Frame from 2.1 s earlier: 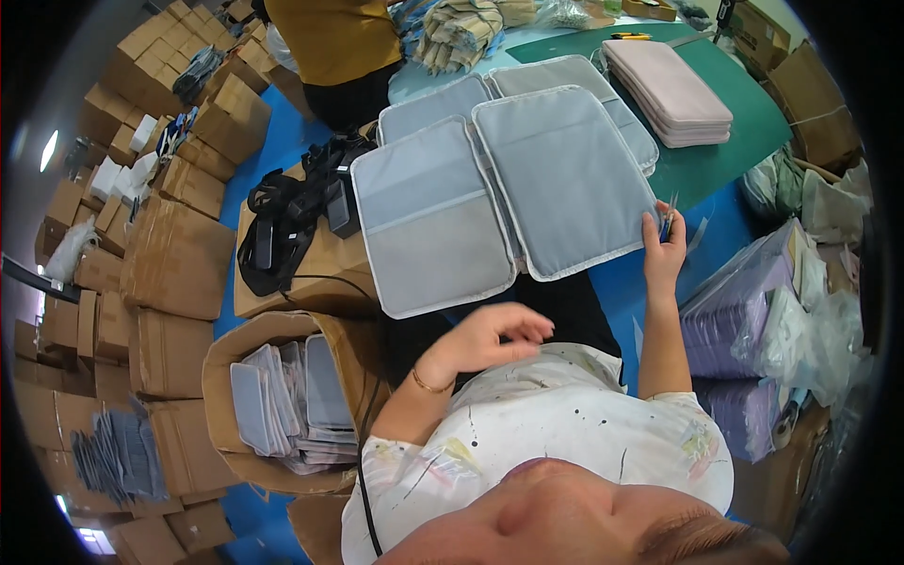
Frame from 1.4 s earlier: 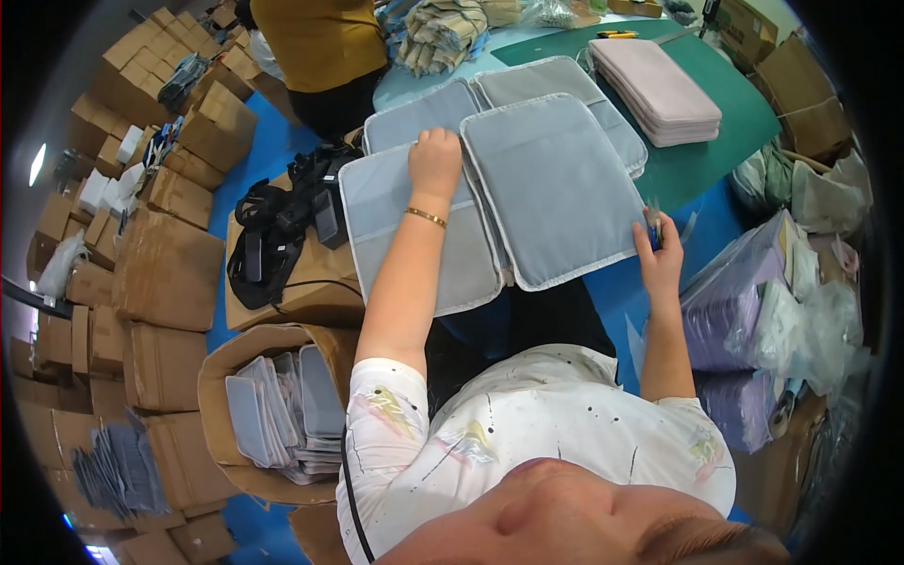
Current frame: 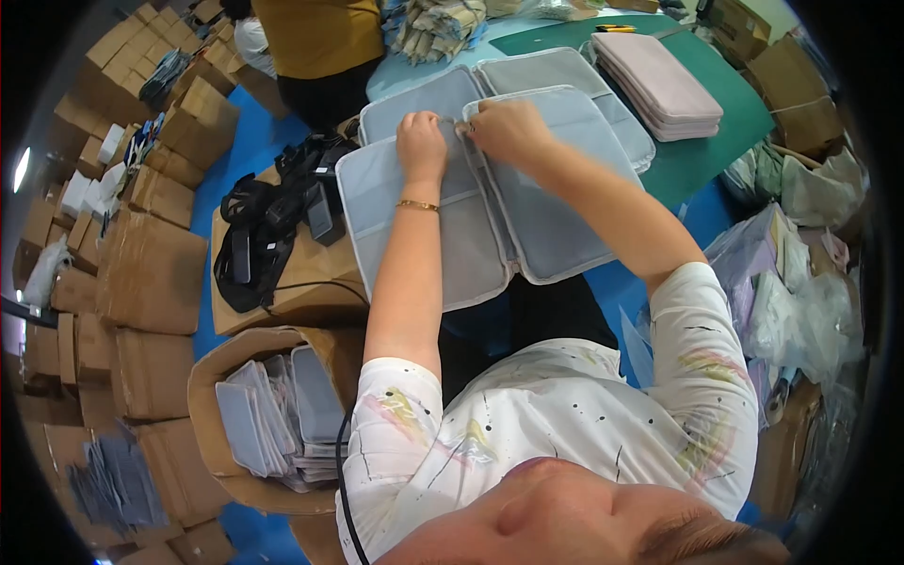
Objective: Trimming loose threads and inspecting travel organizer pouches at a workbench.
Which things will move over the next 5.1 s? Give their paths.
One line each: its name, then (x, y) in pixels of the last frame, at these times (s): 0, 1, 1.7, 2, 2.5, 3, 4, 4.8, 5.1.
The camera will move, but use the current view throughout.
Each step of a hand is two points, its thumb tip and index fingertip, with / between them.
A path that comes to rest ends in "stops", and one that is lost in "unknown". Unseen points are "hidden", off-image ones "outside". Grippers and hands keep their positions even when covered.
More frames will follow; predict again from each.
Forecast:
pink zip pouch with grey lining: (487, 198) (467, 213) (478, 242) (479, 244) (479, 250) (479, 250) (478, 250) (464, 224) (465, 224)
blue and green thread snips: (468, 129) (614, 235) (602, 285) (599, 287) (592, 182) (542, 153) (603, 271) hidden hidden
left hand: (435, 119)/(435, 120) (526, 144)/(518, 122) (515, 149)/(513, 134) (526, 154)/(534, 142) (519, 140)/(518, 140) (515, 139)/(515, 138) (530, 141)/(530, 138) (445, 329)/(452, 313) (441, 322)/(436, 305)
right hand: (478, 136)/(480, 132) (593, 239)/(605, 235) (577, 293)/(592, 286) (577, 296)/(593, 288) (589, 189)/(597, 161) (550, 167)/(553, 149) (574, 285)/(573, 272) (600, 238)/(596, 231) (610, 235)/(603, 231)

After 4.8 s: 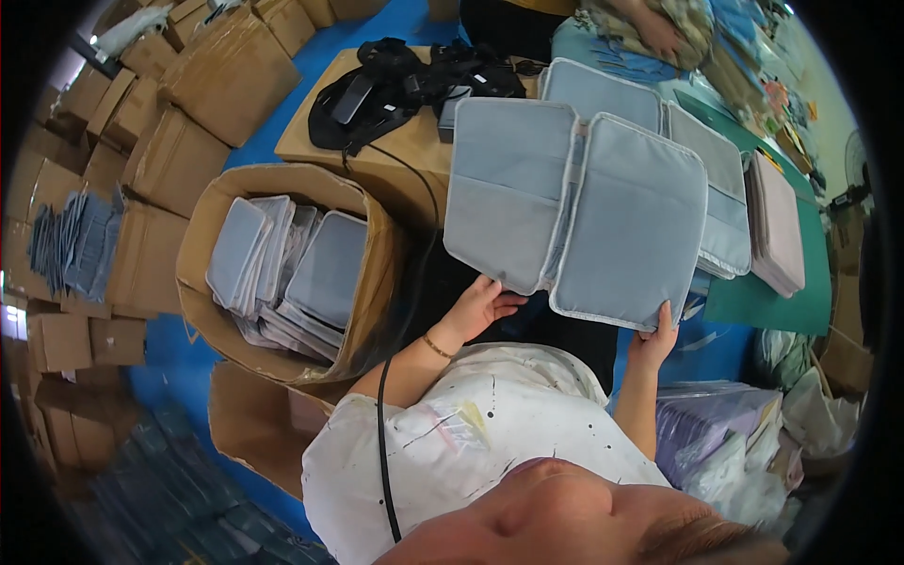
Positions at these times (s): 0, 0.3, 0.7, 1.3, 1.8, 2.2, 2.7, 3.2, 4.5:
pink zip pouch with grey lining: (575, 209) (577, 210) (571, 207) (551, 191) (609, 210) (618, 233) (547, 275) (572, 315) (548, 319)
blue and green thread snips: hidden hidden hidden hidden (677, 304) (678, 311) (652, 295) (709, 200) (714, 203)
left hand: (499, 281)/(510, 273) (502, 273)/(505, 256) (519, 281)/(514, 255) (547, 269)/(539, 244) (525, 269)/(549, 251) (535, 296)/(566, 279) (520, 418)/(548, 351) (621, 283)/(587, 279) (592, 301)/(566, 297)
right hand: (665, 303)/(664, 295) (673, 307)/(669, 300) (670, 306)/(669, 300) (646, 298)/(648, 293) (660, 300)/(650, 291) (666, 304)/(658, 288) (641, 293)/(636, 280) (703, 206)/(717, 194) (616, 310)/(623, 297)

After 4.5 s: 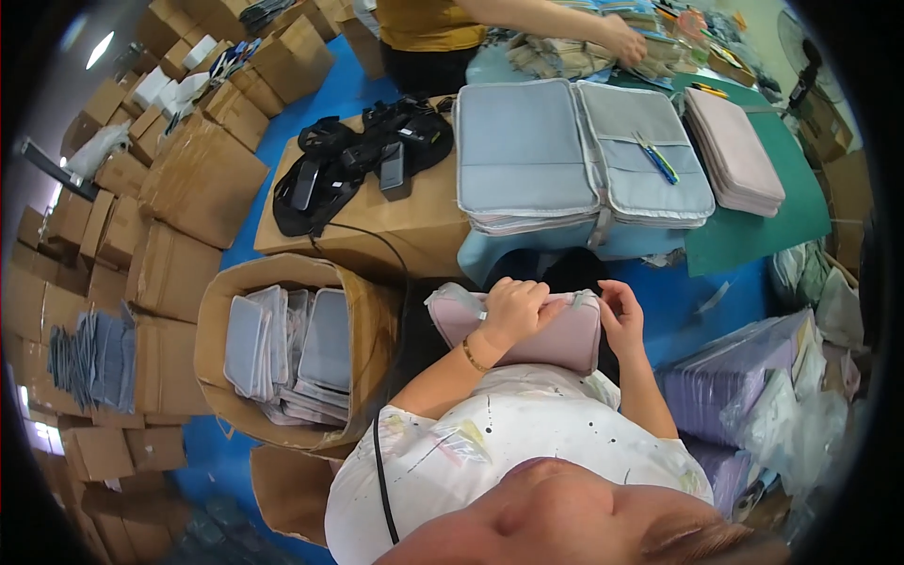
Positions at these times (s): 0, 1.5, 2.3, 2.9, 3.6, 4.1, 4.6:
pink zip pouch with grey lining: (530, 332) (549, 339) (580, 290) (584, 305) (579, 329) (589, 334) (584, 339)
left hand: (564, 302)/(538, 306) (558, 353)/(560, 320) (497, 275)/(497, 256) (588, 288)/(558, 274) (591, 321)/(560, 302) (601, 322)/(575, 308) (589, 337)/(562, 317)
right hand: (596, 301)/(598, 286) (598, 347)/(585, 339) (645, 258)/(660, 243) (632, 295)/(624, 304) (636, 328)/(635, 319) (626, 327)/(607, 316) (638, 352)/(626, 337)

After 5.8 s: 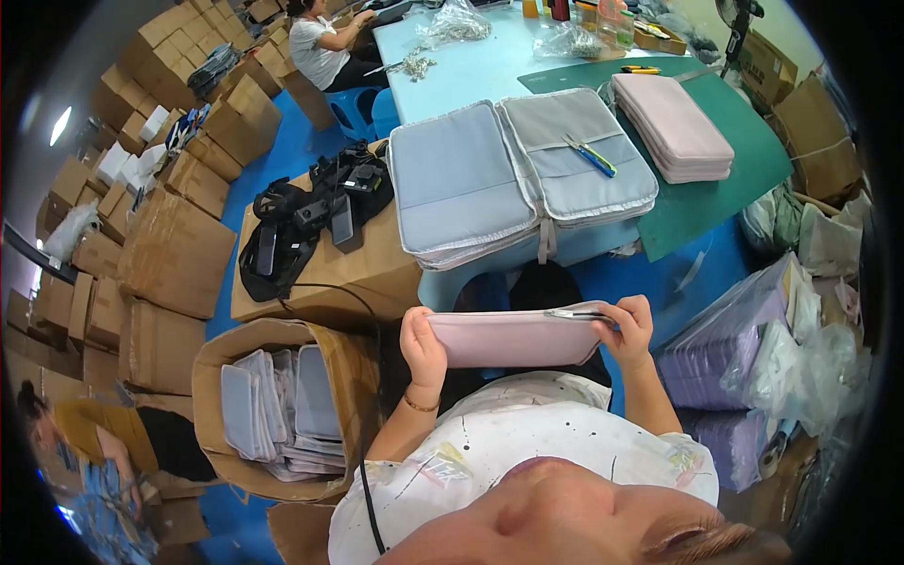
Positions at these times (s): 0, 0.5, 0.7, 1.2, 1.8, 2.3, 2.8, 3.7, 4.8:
pink zip pouch with grey lining: (516, 336) (521, 341) (529, 348) (533, 356) (540, 357) (545, 359) (534, 323) (529, 314) (543, 330)
left hand: (414, 317)/(429, 317) (507, 330)/(490, 320) (533, 333)/(510, 324) (540, 356)/(515, 346) (537, 354)/(533, 335) (556, 355)/(534, 333) (505, 294)/(496, 299) (489, 290)/(488, 301) (513, 304)/(508, 308)
right hand: (593, 320)/(605, 305) (585, 305)/(590, 300) (581, 319)/(580, 318) (595, 346)/(596, 323) (601, 329)/(591, 319) (571, 346)/(552, 339) (607, 297)/(597, 287) (615, 297)/(615, 298) (614, 318)/(609, 294)

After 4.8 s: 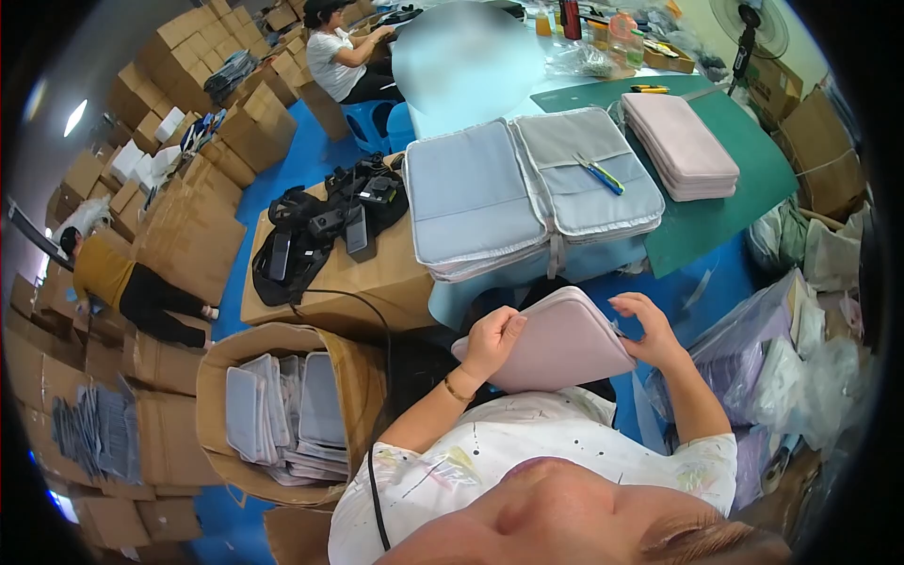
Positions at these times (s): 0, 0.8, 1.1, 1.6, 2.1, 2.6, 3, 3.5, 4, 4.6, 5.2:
pink zip pouch with grey lining: (551, 343) (514, 313) (482, 293) (486, 308) (487, 313) (492, 316) (497, 320) (495, 315) (476, 235) (472, 252) (479, 256)
left hand: (522, 317)/(517, 321) (429, 294)/(448, 295) (400, 308)/(420, 298) (380, 285)/(387, 269) (380, 287)/(399, 283) (385, 297)/(399, 287) (373, 299)/(395, 286) (375, 299)/(387, 284) (436, 313)/(442, 271) (463, 304)/(462, 288) (458, 308)/(457, 293)
right hand: (620, 333)/(616, 309) (609, 297)/(604, 281) (558, 342)/(557, 307) (571, 345)/(571, 323) (584, 342)/(571, 330) (593, 341)/(571, 333) (594, 334)/(562, 334) (566, 358)/(567, 330) (542, 316)/(524, 300) (563, 333)/(576, 300) (556, 328)/(552, 308)

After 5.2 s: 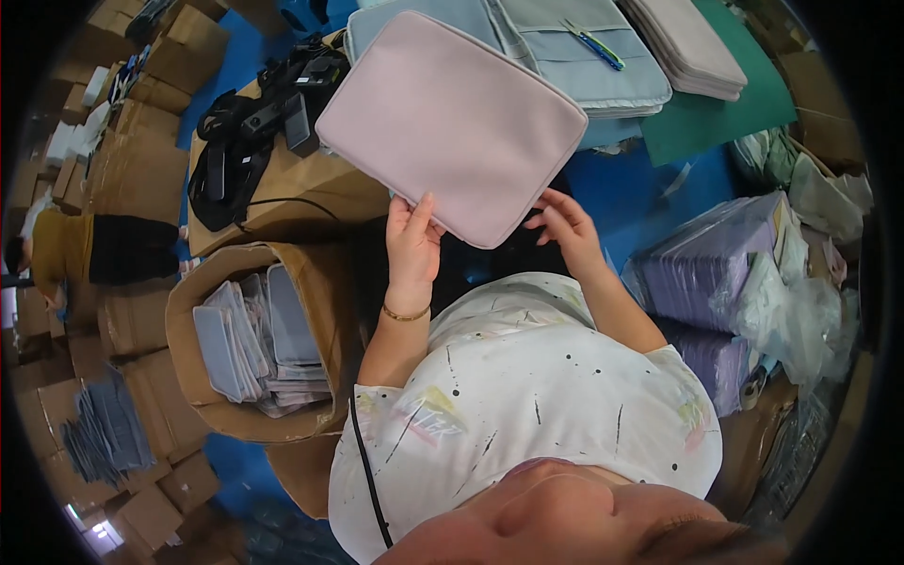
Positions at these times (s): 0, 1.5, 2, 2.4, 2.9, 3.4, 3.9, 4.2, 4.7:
pink zip pouch with grey lining: (452, 130) (638, 14) (701, 23) (691, 18) (698, 18) stops
blue and green thread snips: (595, 45) (595, 45) (595, 45) (595, 45) (592, 37) (597, 43) (599, 61) (595, 66) (588, 63)
pink zip pouch with grey lining: (516, 35) (516, 35) (516, 35) (516, 35) (516, 35) (512, 48) (510, 61) stops
left hand: (428, 193)/(425, 175) (479, 246)/(486, 207) (473, 245)/(479, 212) (472, 244)/(477, 215) (418, 159)/(376, 140) (386, 144)/(374, 129) (510, 78)/(500, 70) (527, 58)/(508, 59) (509, 59)/(499, 70)
right hand: (545, 212)/(537, 189) (697, 139)/(687, 109) (724, 63)/(722, 63) (710, 54)/(713, 67) (593, 59)/(587, 34) (593, 48)/(596, 50) (581, 75)/(595, 74) (578, 79)/(593, 80) (576, 80)/(584, 67)

